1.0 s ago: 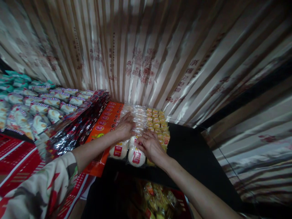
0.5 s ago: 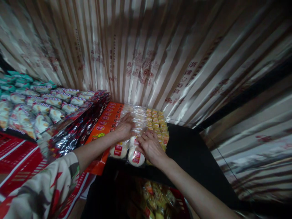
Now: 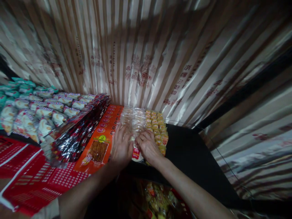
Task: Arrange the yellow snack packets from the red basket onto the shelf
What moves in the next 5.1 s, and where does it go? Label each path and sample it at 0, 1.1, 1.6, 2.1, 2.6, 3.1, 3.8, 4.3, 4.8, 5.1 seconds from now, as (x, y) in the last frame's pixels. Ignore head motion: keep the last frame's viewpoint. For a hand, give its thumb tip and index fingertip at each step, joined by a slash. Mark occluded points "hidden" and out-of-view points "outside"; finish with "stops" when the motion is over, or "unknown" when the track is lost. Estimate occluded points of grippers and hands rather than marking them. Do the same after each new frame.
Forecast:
small yellow snack packet: hidden hidden hidden (156, 217) (161, 214) (183, 210) (169, 151) (162, 144) stops
left hand: (131, 141)/(132, 135) (152, 214)/(159, 216) (152, 215)/(156, 216) outside outside outside (192, 176)/(178, 160) (183, 164)/(172, 154) (180, 163)/(171, 154) (179, 163)/(169, 154)
right hand: (136, 142)/(136, 144) (171, 206)/(165, 205) unknown

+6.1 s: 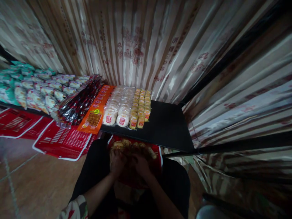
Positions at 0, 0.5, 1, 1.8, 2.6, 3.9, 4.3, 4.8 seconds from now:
small yellow snack packet: hidden hidden (144, 145) (149, 120) stops
small yellow snack packet: hidden hidden hidden hidden hidden hidden (137, 145) (148, 130)
left hand: (121, 156)/(121, 150) (122, 157)/(125, 148) (140, 149)/(141, 140) (152, 133)/(150, 125) (145, 131)/(145, 126) (123, 155)/(124, 149) (133, 147)/(136, 144) (147, 138)/(147, 129)
right hand: (134, 160)/(129, 155) (130, 160)/(125, 153) (146, 151)/(144, 146) (151, 124)/(151, 120) (148, 121)/(148, 117) (132, 154)/(131, 151) (139, 153)/(138, 148) (151, 134)/(149, 131)

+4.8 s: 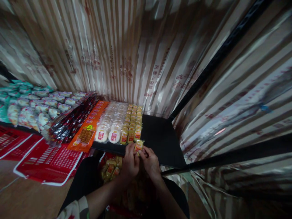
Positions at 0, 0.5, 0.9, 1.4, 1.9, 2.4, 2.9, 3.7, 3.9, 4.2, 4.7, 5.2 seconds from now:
small yellow snack packet: (139, 146) (137, 139) stops
left hand: (136, 154)/(136, 145) (131, 152)/(133, 144) (126, 150)/(128, 141) (130, 148)/(128, 138) (131, 147)/(128, 136) (135, 145)/(129, 135) (132, 143)/(127, 133) (135, 144)/(132, 137) (135, 143)/(132, 137) (135, 143)/(132, 137) (131, 146)/(131, 136) (134, 148)/(133, 138)
right hand: (141, 150)/(140, 147) (140, 141)/(140, 138) (139, 141)/(143, 136) (142, 140)/(145, 136) (132, 108)/(132, 106) (129, 106)/(129, 106) (130, 102)/(130, 106) (130, 101)/(131, 108) (130, 101)/(130, 108) (131, 100)/(130, 104) (137, 109)/(134, 112) (140, 113)/(137, 116)

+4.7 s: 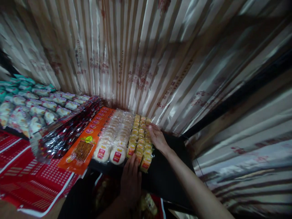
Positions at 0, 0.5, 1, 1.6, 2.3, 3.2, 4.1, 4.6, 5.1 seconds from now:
left hand: (137, 173)/(138, 160) (142, 178)/(142, 164) (141, 175)/(142, 160) (142, 171)/(141, 157) (142, 168)/(142, 155) (143, 170)/(141, 156) (144, 171)/(144, 158) (143, 169)/(143, 157) (141, 168)/(142, 156)
right hand: (149, 127)/(143, 128) (152, 131)/(145, 132) (146, 130)/(142, 130) (147, 125)/(144, 124) (145, 125)/(142, 125) (144, 120)/(142, 119) (145, 115)/(143, 118) (146, 131)/(146, 131) (142, 135)/(143, 132)

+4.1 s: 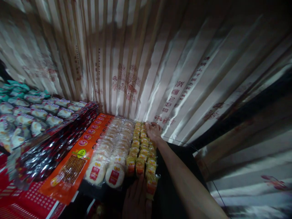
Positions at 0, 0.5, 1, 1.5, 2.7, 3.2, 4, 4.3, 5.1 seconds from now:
small yellow snack packet: (151, 186) (151, 186) (151, 186) (151, 186) (151, 186) (151, 186) (151, 186) (151, 186) (148, 180)
left hand: (147, 199)/(146, 179) (145, 196)/(146, 178) (143, 194)/(144, 177) (143, 193)/(144, 176) (144, 192)/(145, 175) (150, 195)/(146, 181) (143, 192)/(144, 174) (144, 192)/(143, 174) (142, 193)/(141, 176)
right hand: (147, 124)/(144, 127) (148, 144)/(148, 143) (144, 149)/(144, 144) (143, 145)/(141, 141) (145, 137)/(142, 136) (143, 134)/(142, 133) (146, 128)/(144, 128) (158, 132)/(155, 129) (149, 185)/(152, 172)

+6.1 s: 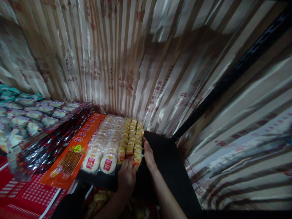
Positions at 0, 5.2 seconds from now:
small yellow snack packet: (137, 160) (136, 153)
left hand: (134, 164)/(134, 157) (135, 157)/(134, 156)

